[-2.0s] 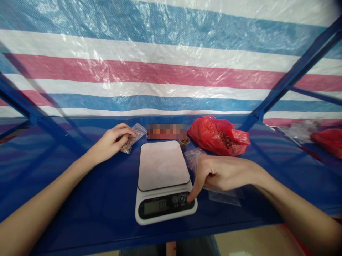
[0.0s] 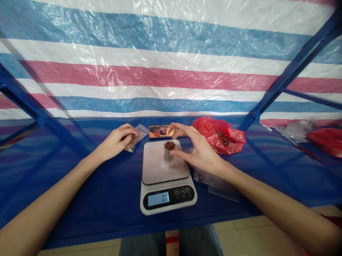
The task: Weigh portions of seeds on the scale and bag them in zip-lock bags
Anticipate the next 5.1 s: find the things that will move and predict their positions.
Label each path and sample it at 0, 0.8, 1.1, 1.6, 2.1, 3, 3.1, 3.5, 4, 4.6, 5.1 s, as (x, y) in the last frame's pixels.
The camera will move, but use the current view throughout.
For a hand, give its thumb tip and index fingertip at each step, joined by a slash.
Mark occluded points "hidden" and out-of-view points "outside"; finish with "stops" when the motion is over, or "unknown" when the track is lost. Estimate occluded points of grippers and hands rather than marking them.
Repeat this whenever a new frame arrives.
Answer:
clear zip-lock bag: hidden hidden hidden (214, 171) (215, 157) (157, 101) (158, 103) (165, 99) (168, 98) (153, 115) (141, 128)
left hand: (133, 135)/(139, 137) (129, 131)/(136, 131) (131, 132)/(137, 132) (134, 134)/(140, 134) (131, 130)/(140, 128) (161, 100)/(170, 103) (162, 102)/(169, 105) (165, 102)/(168, 106) (161, 98)/(164, 99) (161, 107)/(166, 104) (150, 124)/(154, 123)
right hand: (173, 148)/(172, 124) (194, 133)/(191, 131) (195, 153)/(197, 153) (215, 169)/(214, 159) (212, 147)/(215, 149) (163, 89)/(162, 92) (165, 92)/(163, 93) (167, 96)/(163, 97) (168, 102)/(157, 100) (165, 119)/(157, 114) (170, 121)/(160, 115)

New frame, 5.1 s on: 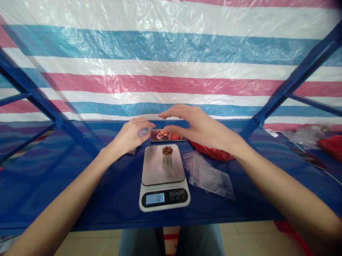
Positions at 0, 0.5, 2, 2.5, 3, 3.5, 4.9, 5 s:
small clear plastic cup: (167, 154) (168, 154) hidden (185, 143) hidden hidden hidden hidden
clear zip-lock bag: (143, 133) (144, 140) (131, 133) (131, 140) (151, 146) (164, 147) (158, 150) (159, 149)
left hand: (151, 130)/(155, 128) (150, 138)/(152, 138) (148, 133)/(146, 131) (145, 128)/(141, 120) (156, 124)/(153, 137) (161, 132)/(160, 137) (165, 136)/(166, 139) (164, 135)/(165, 139)
right hand: (165, 131)/(157, 125) (166, 160)/(165, 148) (143, 128)/(136, 128) (182, 142)/(189, 144) (171, 136)/(173, 145) (172, 131)/(173, 140) (168, 136)/(172, 143) (168, 136)/(174, 145)

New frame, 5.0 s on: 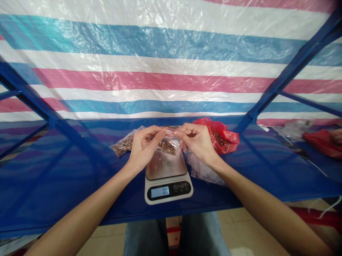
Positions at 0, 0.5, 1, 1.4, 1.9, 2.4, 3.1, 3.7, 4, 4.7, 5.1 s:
clear zip-lock bag: (169, 142) (138, 124) (123, 143) (122, 152) stops
left hand: (167, 131)/(168, 135) (133, 117)/(131, 123) (131, 130)/(131, 127) (140, 131)/(144, 132) (136, 135)/(141, 134) stops
right hand: (172, 132)/(177, 140) (203, 113)/(201, 122) (217, 140)/(208, 139) (215, 137)/(200, 133) (215, 130)/(212, 133) (193, 133)/(187, 136) (194, 131)/(185, 126) (215, 138)/(202, 132) (209, 140)/(197, 135) (211, 123)/(208, 126) (189, 135)/(185, 138)

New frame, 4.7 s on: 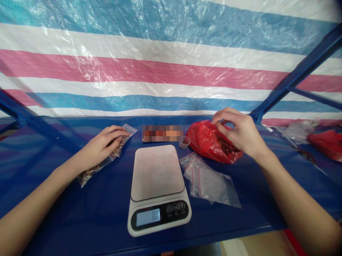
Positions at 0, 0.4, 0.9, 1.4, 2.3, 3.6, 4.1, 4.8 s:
right hand: (215, 125)/(211, 129) (187, 139)/(182, 144) (206, 129)/(198, 133) (210, 144)/(199, 144) (211, 139)/(198, 137) (206, 132)/(198, 126) (207, 136)/(198, 137) (212, 123)/(208, 124)

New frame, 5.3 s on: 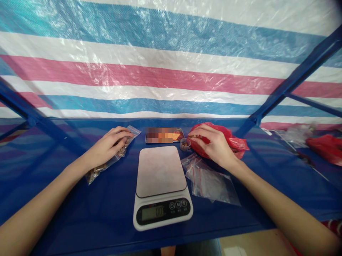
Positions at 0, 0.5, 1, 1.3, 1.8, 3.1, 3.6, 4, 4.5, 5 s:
right hand: (192, 137)/(188, 138) (188, 140)/(183, 141) (188, 139)/(183, 137) (188, 135)/(183, 134) (195, 139)/(186, 139) (187, 141)/(186, 142) (188, 136)/(187, 137) (208, 131)/(203, 132) (223, 139)/(212, 135) (216, 140)/(201, 138)

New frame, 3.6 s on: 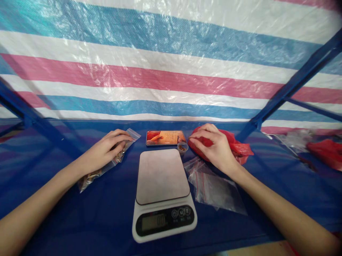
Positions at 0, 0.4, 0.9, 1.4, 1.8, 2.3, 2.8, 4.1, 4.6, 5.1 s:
left hand: (126, 143)/(134, 141) (128, 144)/(136, 143) (128, 142)/(134, 141) (130, 137)/(133, 136) (128, 139)/(133, 140) stops
right hand: (191, 139)/(189, 140) (210, 134)/(205, 135) (225, 142)/(214, 139) (218, 143)/(203, 141) (218, 143)/(210, 143) (213, 132)/(214, 134) (179, 143)/(179, 144) (180, 147)/(178, 145) (180, 148)/(179, 149) (177, 143)/(175, 145)

